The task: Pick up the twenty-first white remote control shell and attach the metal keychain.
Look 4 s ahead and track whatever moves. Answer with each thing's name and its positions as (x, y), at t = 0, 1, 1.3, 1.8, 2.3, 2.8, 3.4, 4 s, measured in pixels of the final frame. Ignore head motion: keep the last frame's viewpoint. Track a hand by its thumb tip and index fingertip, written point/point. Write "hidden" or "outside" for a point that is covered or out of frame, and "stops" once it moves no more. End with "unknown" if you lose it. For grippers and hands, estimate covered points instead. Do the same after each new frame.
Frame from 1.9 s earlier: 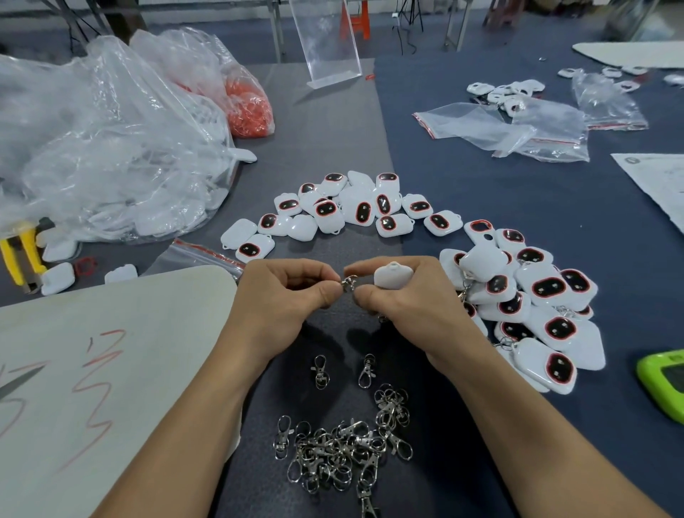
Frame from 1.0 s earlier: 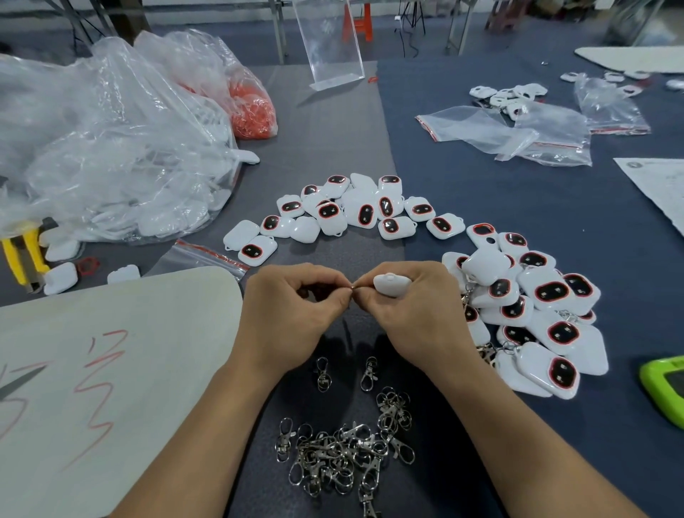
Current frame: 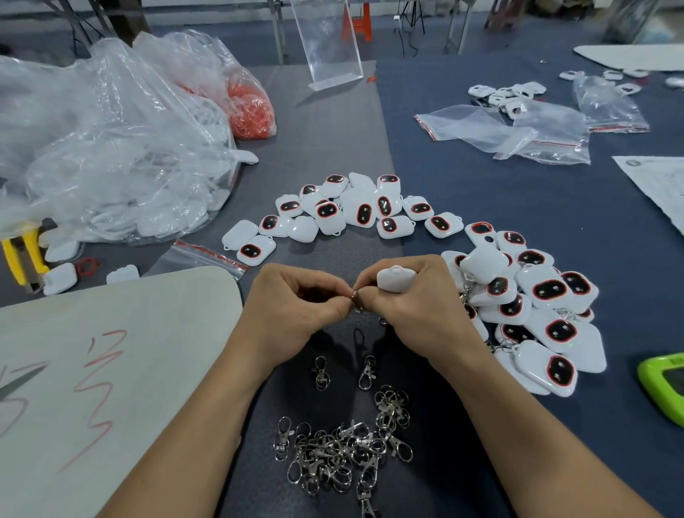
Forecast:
white remote control shell: (395, 279) (371, 273) (362, 285) (365, 292) (363, 295) (364, 297) (364, 299) (377, 281)
metal keychain clasp: (357, 302) (347, 307) (344, 302) (345, 305) (343, 307) (343, 307) (346, 299) (348, 290)
left hand: (349, 301)/(356, 293) (343, 310)/(344, 302) (342, 312)/(352, 302) (344, 310)/(350, 302) (341, 310)/(350, 297) (344, 311)/(349, 305) (350, 312)/(340, 319) (340, 279)/(345, 268)
right hand: (360, 294)/(355, 294) (361, 275)/(359, 263) (360, 284)/(358, 276) (370, 289)/(360, 281) (366, 291)/(357, 286) (365, 293)/(358, 289) (358, 289)/(358, 291) (381, 281)/(370, 272)

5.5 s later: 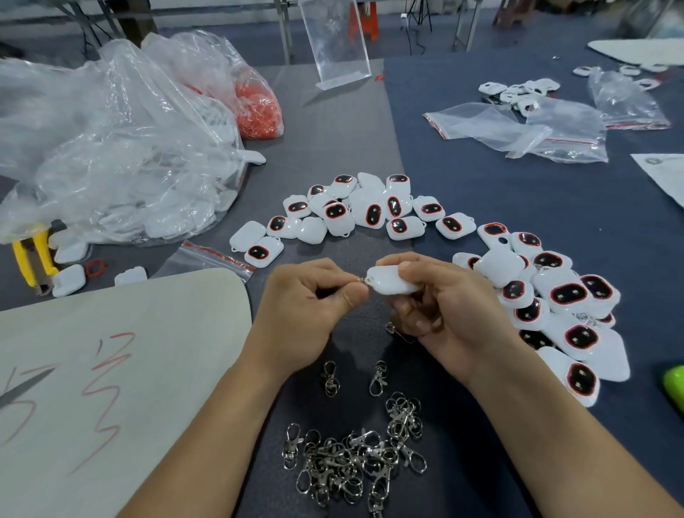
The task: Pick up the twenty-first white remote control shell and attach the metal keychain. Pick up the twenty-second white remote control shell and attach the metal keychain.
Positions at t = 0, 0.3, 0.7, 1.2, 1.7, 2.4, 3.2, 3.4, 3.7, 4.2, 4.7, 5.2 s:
white remote control shell: (392, 280) (390, 283) (387, 274) (385, 277) (383, 285) (374, 284) (383, 280) (392, 278) (404, 273) (486, 264) (572, 254) (572, 254)
white remote control shell: (405, 228) (405, 228) (405, 228) (405, 228) (405, 228) (405, 228) (405, 228) (405, 228) (405, 228) (405, 228) (406, 223) (431, 272)
metal keychain clasp: (361, 282) (362, 292) (360, 271) (354, 293) (351, 299) (353, 295) (355, 291) (348, 289) (370, 293) hidden hidden hidden
metal keychain clasp: (399, 332) (399, 332) (399, 332) (399, 332) (399, 332) (399, 332) (399, 332) (399, 332) (399, 332) (399, 332) (378, 319) (352, 302)
left hand: (365, 290)/(371, 289) (364, 293)/(365, 300) (358, 263)/(374, 285) (367, 279)/(376, 283) (363, 298)/(359, 308) (355, 309)/(358, 313) (364, 293)/(363, 295) (367, 297)/(366, 285) (347, 280)/(353, 263) (389, 320)/(396, 295) (374, 314)/(376, 309) (341, 300)/(364, 288)
right hand: (396, 274)/(374, 272) (394, 274)/(381, 272) (391, 270)/(372, 266) (389, 276)/(366, 270) (386, 273)/(370, 271) (373, 277)/(362, 275) (389, 262)/(374, 259) (399, 267)/(388, 261) (412, 262)/(398, 255) (494, 261)/(478, 213) (371, 264)/(395, 215) (423, 271)/(428, 260)

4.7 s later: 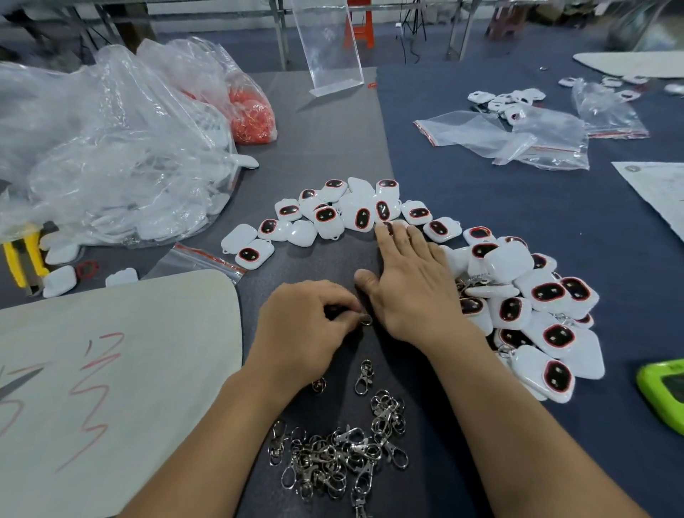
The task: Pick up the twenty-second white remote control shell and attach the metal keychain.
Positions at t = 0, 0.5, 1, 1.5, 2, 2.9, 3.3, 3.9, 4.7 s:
white remote control shell: (393, 226) (417, 273) (387, 277) (366, 307) (371, 311) (378, 328) (376, 329) (382, 319) (387, 317)
metal keychain clasp: (362, 318) (339, 303) (336, 288) (349, 284) (347, 280) (341, 329) stops
metal keychain clasp: (318, 381) (318, 381) (318, 381) (318, 381) (318, 381) (346, 308) (343, 306) (353, 289) (347, 301)
left hand: (361, 315)/(363, 310) (330, 302)/(352, 290) (344, 287)/(346, 278) (335, 293)/(349, 279) (335, 280)/(339, 277) (341, 316)/(344, 308) (341, 307)/(344, 287) (350, 293)/(354, 282) (345, 303)/(351, 298)
right hand: (359, 266)/(383, 219) (410, 273)/(415, 263) (390, 268)/(379, 266) (347, 288)/(343, 291) (351, 281)/(349, 297) (348, 286)/(348, 303) (347, 303)/(344, 304) (356, 290)/(355, 294) (352, 292)/(343, 291)

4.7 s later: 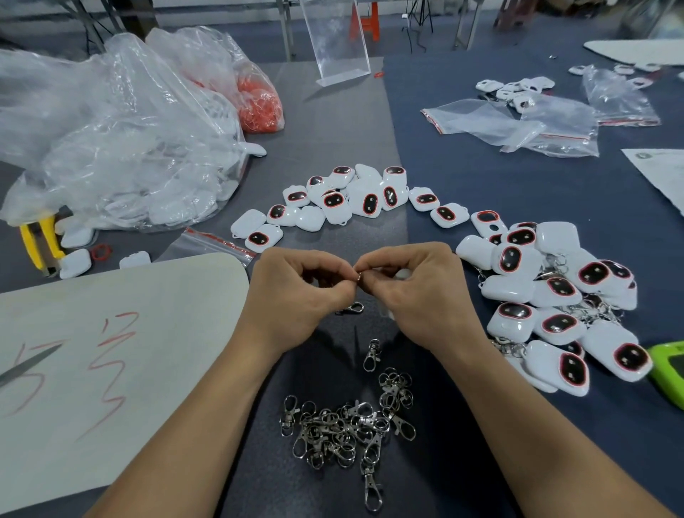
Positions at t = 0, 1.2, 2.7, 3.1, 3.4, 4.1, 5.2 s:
white remote control shell: (397, 294) (394, 267) (363, 289) (388, 295) (390, 295) (392, 297) (373, 269)
metal keychain clasp: (357, 278) (327, 284) (341, 283) (348, 279) (352, 276) (355, 281) (334, 287)
left hand: (354, 282)/(361, 276) (317, 293)/(320, 293) (348, 284)/(341, 285) (342, 286)/(350, 280) (346, 283)/(352, 272) (348, 286)/(357, 281) (344, 287)/(340, 285)
right hand: (361, 272)/(353, 270) (387, 271)/(374, 244) (359, 287)/(346, 273) (351, 284)/(349, 277) (354, 276)/(350, 274) (356, 284)/(353, 280) (376, 281)/(374, 252)

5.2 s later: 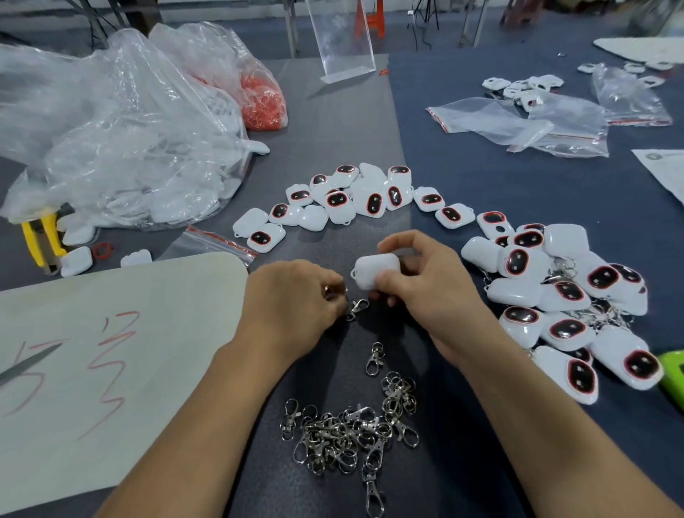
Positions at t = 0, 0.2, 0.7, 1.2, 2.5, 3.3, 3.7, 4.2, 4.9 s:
white remote control shell: (376, 271) (364, 277) (363, 280) (352, 285) (362, 283) (385, 287) (395, 276) (398, 282) (389, 269)
metal keychain clasp: (336, 289) (333, 291) (336, 291) (336, 291) (340, 292) (351, 271) (356, 281) (360, 287) (336, 282)
left hand: (346, 290)/(343, 288) (349, 299)/(353, 290) (339, 297)/(345, 293) (346, 293)/(349, 292) (344, 295)/(347, 296) (350, 278)/(354, 274) (346, 287)/(359, 282) (351, 293)/(361, 292) (334, 290)/(332, 290)
right hand: (378, 284)/(377, 254) (370, 283)/(367, 262) (375, 279)/(364, 270) (354, 277)/(348, 278) (365, 274)/(346, 259) (359, 271)/(361, 271) (353, 285)/(356, 278) (359, 290)/(359, 281) (387, 257)/(377, 258)

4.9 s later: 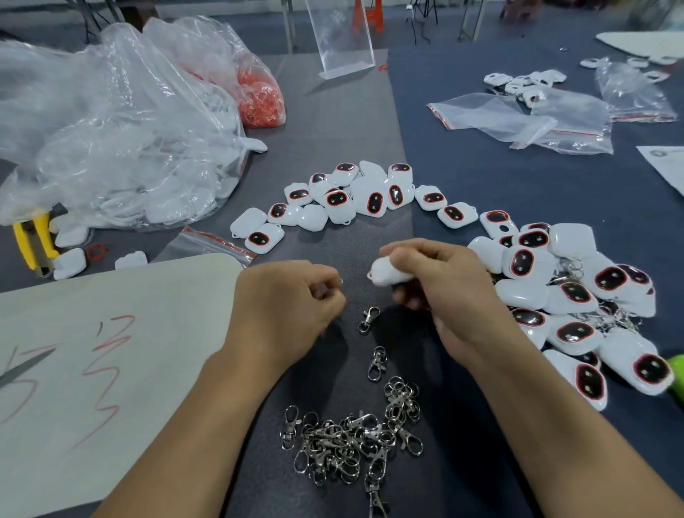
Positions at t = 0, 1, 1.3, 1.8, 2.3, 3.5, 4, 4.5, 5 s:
white remote control shell: (391, 270) (369, 283) (368, 286) (363, 292) (373, 280) (378, 271) (378, 270) (389, 264) (394, 262)
metal keychain clasp: (337, 284) (344, 293) (345, 295) (343, 298) (347, 280) (349, 267) (357, 284) (359, 282) (366, 270)
left hand: (335, 293)/(332, 292) (347, 305)/(355, 288) (346, 306)/(354, 293) (344, 307)/(351, 293) (347, 284)/(349, 276) (351, 273)/(355, 265) (359, 286)/(357, 290) (362, 274)/(370, 270) (366, 277)/(373, 273)
right hand: (388, 258)/(379, 259) (373, 279)/(356, 269) (376, 282)/(355, 273) (369, 281)/(350, 281) (376, 283)/(362, 275) (382, 275)/(358, 266) (380, 265)/(363, 260) (391, 257)/(373, 251) (395, 257)/(378, 248)

